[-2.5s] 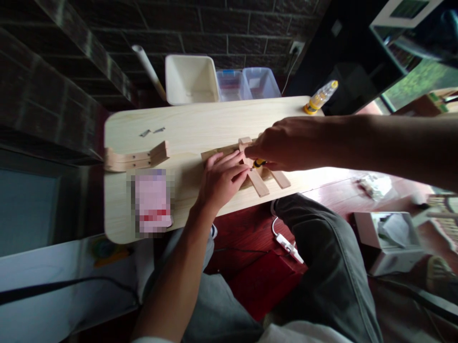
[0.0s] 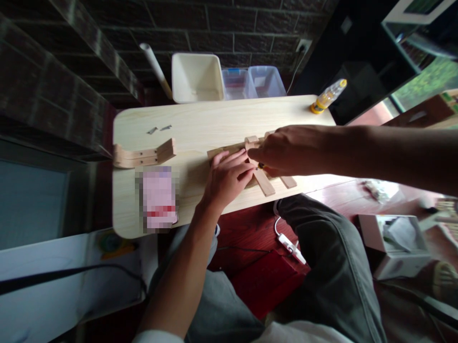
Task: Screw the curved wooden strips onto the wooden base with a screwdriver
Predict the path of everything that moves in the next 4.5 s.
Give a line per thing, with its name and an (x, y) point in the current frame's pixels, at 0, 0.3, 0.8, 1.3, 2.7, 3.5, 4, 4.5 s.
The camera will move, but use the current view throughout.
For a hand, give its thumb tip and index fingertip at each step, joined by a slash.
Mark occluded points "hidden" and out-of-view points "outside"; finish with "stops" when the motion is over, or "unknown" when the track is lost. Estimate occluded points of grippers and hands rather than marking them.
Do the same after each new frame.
yellow and black screwdriver: hidden (263, 165) (262, 163) (261, 159) (267, 156) (262, 155) (264, 162) (270, 168)
left hand: (251, 169)/(254, 172) (252, 168)/(254, 172) (252, 168)/(254, 172) (250, 169)/(253, 171) (248, 169)/(253, 167) (249, 169)/(253, 166) (249, 168)/(253, 167) (241, 158)/(246, 158)

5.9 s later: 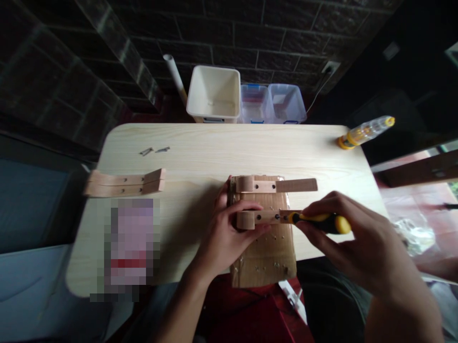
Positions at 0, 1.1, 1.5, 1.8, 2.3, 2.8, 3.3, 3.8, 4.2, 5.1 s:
yellow and black screwdriver: (320, 221) (316, 211) (315, 213) (315, 215) (313, 216) (313, 215) (314, 210) stops
brown base with attached curved wooden strips: (262, 229) (268, 221) stops
right hand: (302, 226)/(306, 220) (327, 226)/(315, 197) (328, 227)/(318, 208) (332, 229)/(324, 216) (334, 235)/(322, 220) (336, 230)/(323, 214) (337, 226)/(336, 202) (337, 226)/(332, 202) (336, 229)/(332, 208) (334, 228)/(335, 208)

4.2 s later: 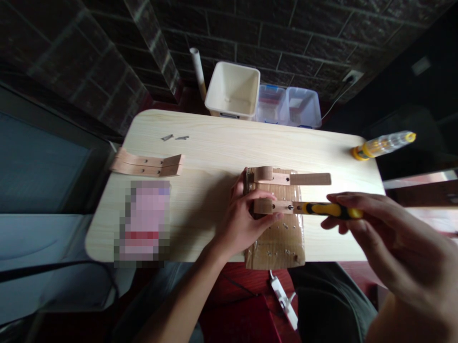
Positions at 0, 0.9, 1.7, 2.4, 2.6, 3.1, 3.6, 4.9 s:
right hand: (345, 231)/(345, 209) (344, 229)/(350, 208) (342, 231)/(351, 209) (338, 228)/(350, 202) (340, 226)/(350, 201) (343, 224)/(353, 201) (341, 226)/(355, 203) (344, 222)/(349, 201)

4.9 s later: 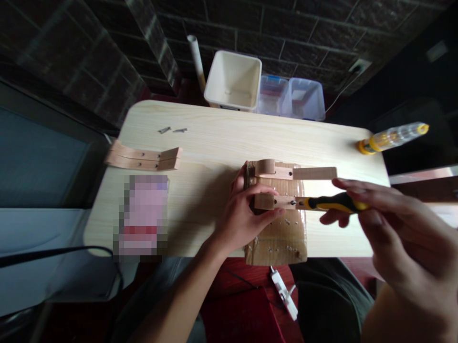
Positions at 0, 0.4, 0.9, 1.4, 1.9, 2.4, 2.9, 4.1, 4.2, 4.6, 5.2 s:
right hand: (352, 218)/(362, 196) (348, 218)/(357, 194) (352, 220)/(367, 195) (349, 222)/(358, 204) (352, 220)/(363, 198) (354, 218)/(362, 198) (353, 217)/(365, 201) (349, 219)/(371, 199) (347, 219)/(369, 198) (351, 219)/(373, 200) (347, 218)/(369, 200)

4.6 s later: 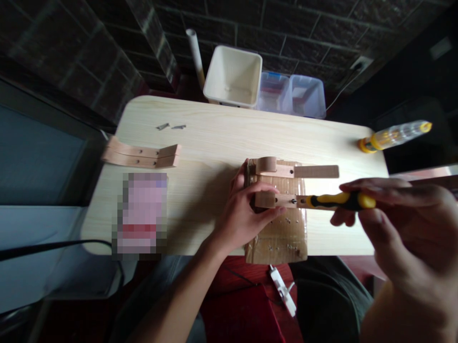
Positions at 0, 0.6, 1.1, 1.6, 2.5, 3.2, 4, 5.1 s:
right hand: (354, 218)/(379, 199) (351, 217)/(375, 198) (350, 218)/(376, 199) (352, 219)/(375, 201) (355, 220)/(356, 194) (352, 230)/(359, 200) (344, 225)/(360, 194) (329, 214)/(338, 183)

